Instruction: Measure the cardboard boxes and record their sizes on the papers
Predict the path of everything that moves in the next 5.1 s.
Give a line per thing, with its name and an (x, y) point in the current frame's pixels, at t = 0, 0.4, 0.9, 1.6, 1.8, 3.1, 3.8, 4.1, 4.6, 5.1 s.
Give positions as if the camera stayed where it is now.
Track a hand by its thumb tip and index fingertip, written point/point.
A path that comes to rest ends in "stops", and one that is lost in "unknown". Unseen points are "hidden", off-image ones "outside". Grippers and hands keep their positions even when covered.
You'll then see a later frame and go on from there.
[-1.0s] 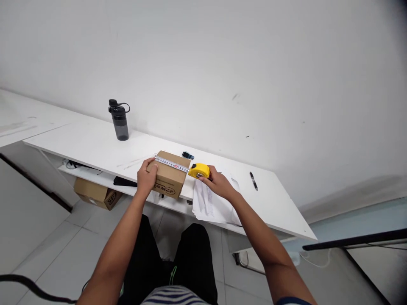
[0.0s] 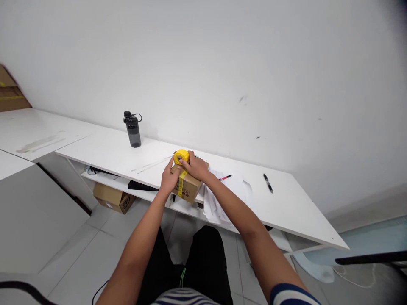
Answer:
yellow tape measure: (181, 157) (201, 167) (207, 168) (215, 149) (213, 154) (181, 149) (177, 149) (177, 151) (212, 169) (190, 157)
left hand: (179, 168)/(174, 157) (180, 169)/(179, 162) (181, 168)/(173, 159) (198, 184)/(187, 170) (181, 188)/(179, 174) unknown
right hand: (180, 160)/(186, 155) (200, 172)/(204, 166) (207, 174)/(210, 166) (214, 153)/(217, 153) (213, 153)/(212, 157) (181, 152)/(184, 149) (173, 153)/(181, 150) (173, 156)/(181, 151) (209, 173)/(215, 169) (189, 161)/(196, 157)

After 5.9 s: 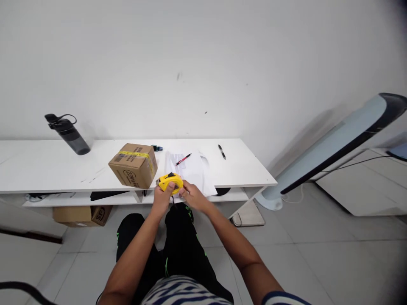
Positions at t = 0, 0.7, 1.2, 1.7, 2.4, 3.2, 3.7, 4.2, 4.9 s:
small cardboard box with yellow tape: (134, 165) (134, 165) (134, 165) (134, 165) (134, 165) (134, 165) (134, 165) (134, 165) (143, 177)
yellow tape measure: (170, 183) (174, 174) (173, 174) (173, 174) (173, 175) (173, 174) (171, 176) (134, 159) (121, 153)
red pen: (183, 159) (195, 161) (192, 161) (193, 160) (193, 161) (194, 160) (179, 165) (173, 164) (173, 164)
left hand: (174, 183)/(175, 183) (179, 176)/(173, 173) (178, 176)/(171, 172) (178, 176)/(173, 173) (178, 176)/(171, 172) (178, 177)/(171, 173) (177, 178)/(168, 177) (120, 163)/(121, 152) (121, 164)/(117, 159)
right hand: (180, 185)/(175, 184) (185, 156)/(183, 163) (183, 162)/(187, 168) (183, 162)/(188, 168) (184, 163)/(190, 167) (185, 162)/(189, 168) (187, 163)/(184, 158) (128, 169)/(135, 158) (118, 159)/(130, 154)

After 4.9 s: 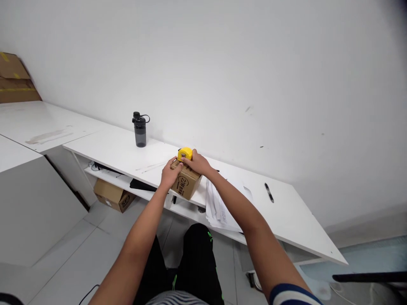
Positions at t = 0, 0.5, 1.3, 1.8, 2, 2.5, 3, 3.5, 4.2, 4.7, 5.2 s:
small cardboard box with yellow tape: (187, 180) (189, 175) (186, 178) (183, 171) (175, 169) (185, 178) (184, 177) (186, 176) (185, 174) (189, 178) (189, 181)
yellow tape measure: (185, 154) (186, 153) (188, 151) (200, 154) (202, 153) (185, 148) (194, 162) (208, 172) (202, 159) (188, 159) (186, 161)
left hand: (181, 163)/(176, 157) (182, 163)/(179, 158) (180, 163)/(175, 158) (165, 165)/(167, 170) (168, 162)/(163, 159) (179, 167)/(166, 163) (180, 169)/(169, 161) (179, 170)/(169, 161) (166, 176)/(159, 169) (183, 171)/(180, 163) (181, 171)/(176, 157)

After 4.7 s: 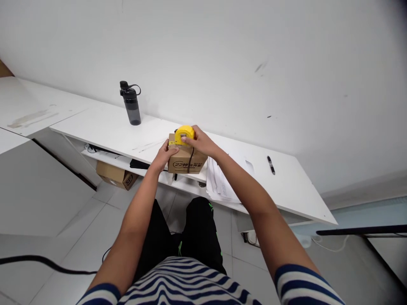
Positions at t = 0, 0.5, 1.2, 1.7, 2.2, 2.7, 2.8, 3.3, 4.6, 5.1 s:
yellow tape measure: (184, 135) (183, 137) (217, 140) (182, 139) (222, 183) (220, 173) stops
red pen: (225, 156) (225, 156) (225, 156) (225, 156) (225, 156) (218, 153) (230, 147) (246, 163) stops
left hand: (180, 149)/(177, 140) (178, 148)/(171, 134) (176, 147)/(177, 137) (181, 149)/(166, 134) (229, 182)/(224, 179) (225, 173)/(222, 171) (225, 173)/(222, 171) (226, 173)/(220, 169) stops
right hand: (182, 138)/(185, 134) (183, 144)/(185, 136) (216, 148)/(217, 140) (180, 148)/(184, 137) (246, 191)/(238, 182) (229, 153)/(225, 151) (231, 152)/(228, 152) (233, 159)/(235, 167) stops

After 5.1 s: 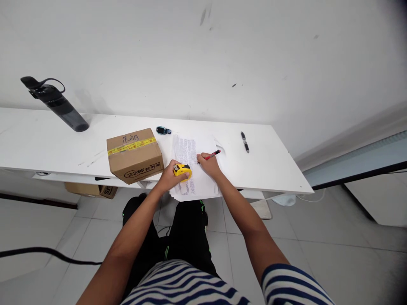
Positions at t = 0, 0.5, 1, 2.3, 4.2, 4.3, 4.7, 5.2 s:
small cardboard box with yellow tape: (135, 156) (135, 156) (135, 156) (140, 169) (141, 170) (141, 171) (142, 170) (142, 165)
yellow tape measure: (182, 172) (182, 171) (182, 172) (99, 158) (113, 146) (111, 144) (119, 149) (161, 162)
red pen: (211, 156) (211, 156) (208, 157) hidden (185, 162) stops
left hand: (188, 174)/(181, 168) (188, 173)/(181, 167) (187, 174)/(180, 168) (112, 169)/(105, 163) (115, 157)/(93, 148) (119, 161)/(92, 150) (123, 162)/(116, 151) (124, 162)/(120, 151)
right hand: (198, 155)/(203, 162) (198, 153)/(199, 162) (194, 155)/(197, 164) (82, 152)/(102, 150) (96, 143)/(117, 147) (95, 144)/(116, 145) (106, 151)/(124, 150) (153, 165)/(168, 164)

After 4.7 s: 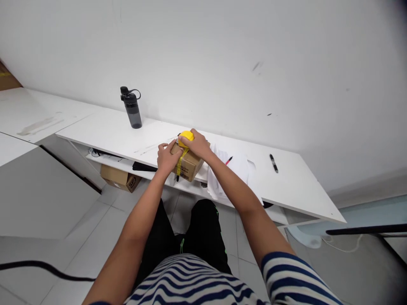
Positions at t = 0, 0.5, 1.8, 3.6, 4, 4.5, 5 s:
yellow tape measure: (186, 138) (216, 153) (217, 152) (179, 133) (175, 134) (200, 143) (217, 154)
left hand: (181, 150)/(175, 141) (183, 149)/(178, 141) (180, 151)/(176, 141) (168, 146)/(168, 138) stops
right hand: (179, 137)/(188, 140) (211, 153)/(219, 156) (214, 148)/(217, 152) (176, 133)/(179, 130) (170, 134)/(175, 135) (196, 143)/(203, 145) (213, 154)/(221, 157)

